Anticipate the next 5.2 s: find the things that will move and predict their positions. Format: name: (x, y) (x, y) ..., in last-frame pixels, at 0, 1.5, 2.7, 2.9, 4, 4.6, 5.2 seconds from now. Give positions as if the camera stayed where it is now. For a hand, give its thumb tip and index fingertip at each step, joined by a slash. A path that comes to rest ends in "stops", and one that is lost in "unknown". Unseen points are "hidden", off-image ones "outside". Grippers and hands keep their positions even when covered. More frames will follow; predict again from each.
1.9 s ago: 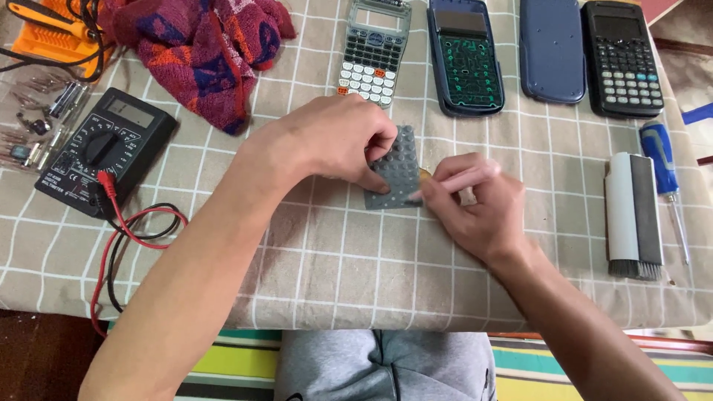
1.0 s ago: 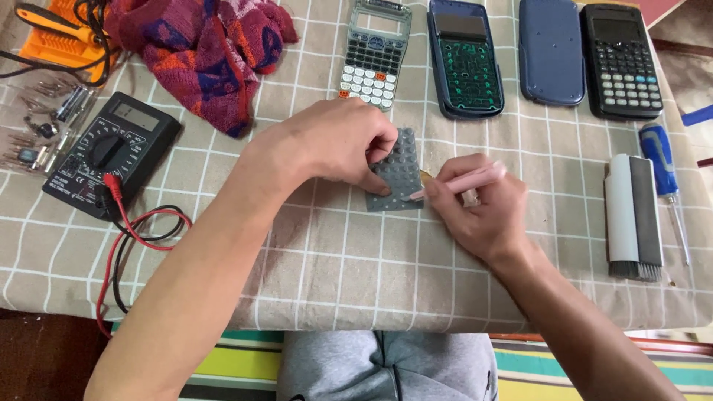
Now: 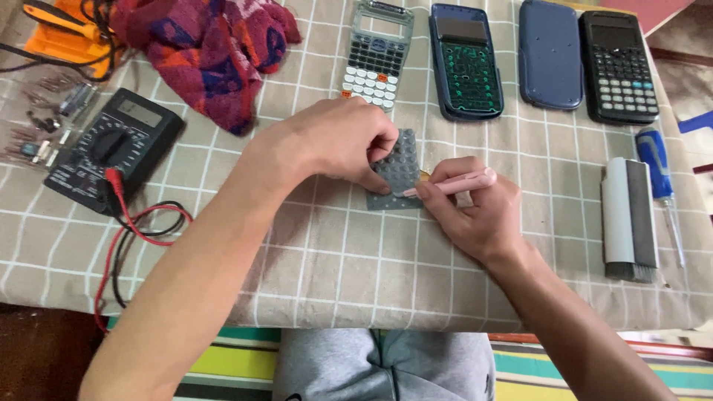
left hand: (381, 190)/(364, 175) (380, 191)/(367, 176) (384, 190)/(366, 176) (383, 155)/(357, 141) (360, 188)/(342, 172) (361, 186)/(347, 176) (359, 182)/(349, 176)
right hand: (419, 178)/(432, 179) (420, 180)/(430, 180) (414, 190)/(426, 188) (415, 198)/(425, 201) (420, 189)/(429, 190) (422, 187)/(434, 191) (430, 183)/(435, 201)

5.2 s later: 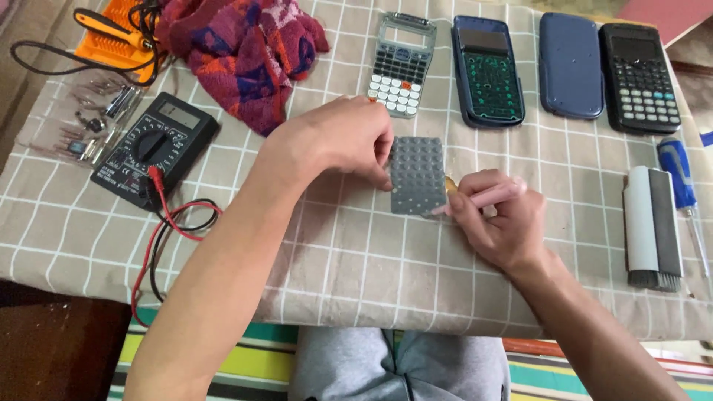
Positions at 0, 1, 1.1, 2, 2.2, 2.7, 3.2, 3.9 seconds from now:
pink pen-shaped craft knife: (479, 199) (461, 196) (459, 198) (463, 194) (458, 194) (463, 194) (461, 198) (459, 198)
right hand: (454, 186)/(458, 204) (438, 192)/(444, 187) (436, 194)/(442, 189) (437, 189)/(444, 185) (435, 190)/(443, 186) (443, 187)/(447, 186) (443, 187)/(447, 188) (437, 191)/(442, 187)

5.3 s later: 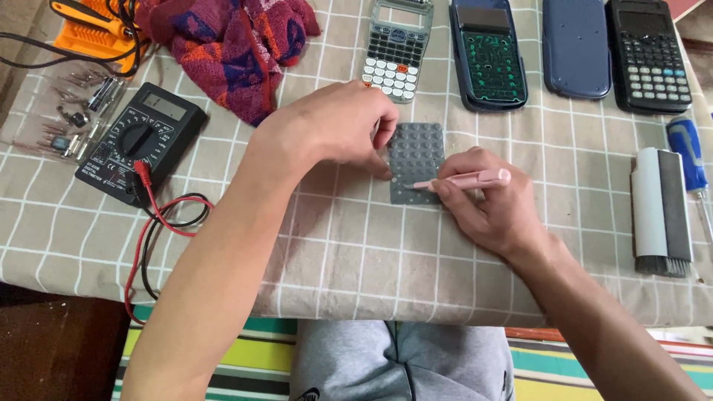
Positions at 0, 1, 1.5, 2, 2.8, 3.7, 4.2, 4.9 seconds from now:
pink pen-shaped craft knife: (459, 182) (461, 180) (460, 181) (457, 182) (451, 185) (451, 185) (451, 196) (455, 193)
right hand: (439, 175)/(442, 173) (443, 176)/(448, 170) (443, 178)/(447, 174) (436, 181)/(439, 174) (427, 184)/(431, 175) (428, 183)/(430, 175) (425, 199)/(428, 187) (431, 194)/(432, 184)

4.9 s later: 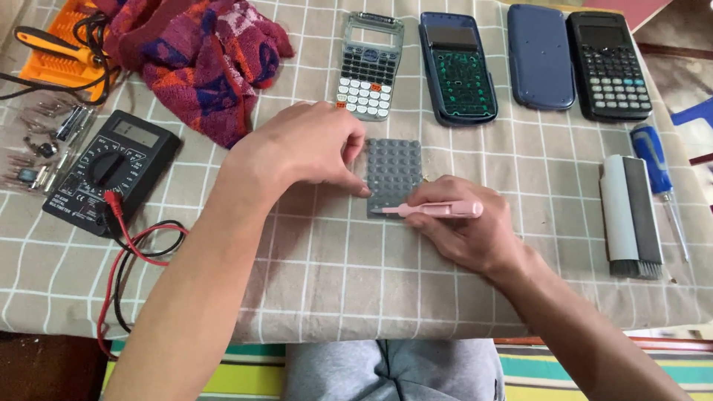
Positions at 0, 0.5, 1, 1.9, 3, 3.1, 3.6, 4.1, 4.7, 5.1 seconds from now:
pink pen-shaped craft knife: (430, 209) (437, 205) (450, 204) (453, 201) (434, 214) (437, 215) (435, 219) (430, 216) (487, 209) (698, 152)
left hand: (361, 193)/(344, 174) (369, 199)/(343, 171) (369, 192)/(344, 170) (370, 198)/(345, 172) (362, 199)/(341, 175) (361, 197)/(341, 174) (362, 196)/(342, 175) (360, 196)/(343, 175) (367, 170)/(342, 150) outside/(322, 391)
right hand: (407, 211)/(407, 202) (399, 215)/(400, 207) (404, 213)/(402, 206) (421, 200)/(422, 199) (407, 209)/(409, 205) (410, 210)/(412, 206) (410, 208)/(410, 206) (407, 207)/(410, 206) (452, 184)/(449, 201) (540, 127)/(536, 203)

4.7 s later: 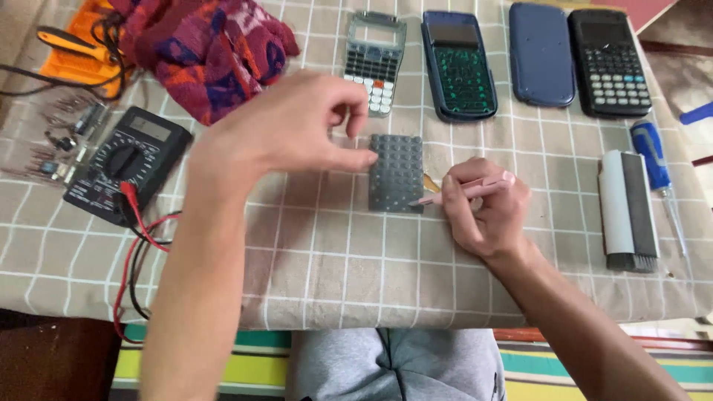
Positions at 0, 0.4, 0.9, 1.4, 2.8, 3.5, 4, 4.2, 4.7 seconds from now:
pink pen-shaped craft knife: (466, 190) (624, 135) (601, 323) stops
white and black cleaning brush: (627, 209) (627, 209) (627, 209) (677, 171) (450, 166) (446, 139) (427, 135) (452, 107) (406, 148)
left hand: (368, 164)/(344, 145) (337, 392)/(325, 373) (308, 382)/(327, 367) (429, 284)/(398, 237) (443, 280)/(388, 254) (444, 269)/(389, 264) (427, 261)/(385, 253) (418, 256)/(381, 245) (411, 252)/(386, 244)
right hand: (450, 178)/(448, 195) (534, 122)/(532, 196) (633, 194)/(694, 193) (635, 182)/(652, 181) (438, 189)/(455, 142) (430, 159)/(464, 119) (421, 148)/(443, 117) (436, 130)/(468, 95) (403, 160)/(411, 128)

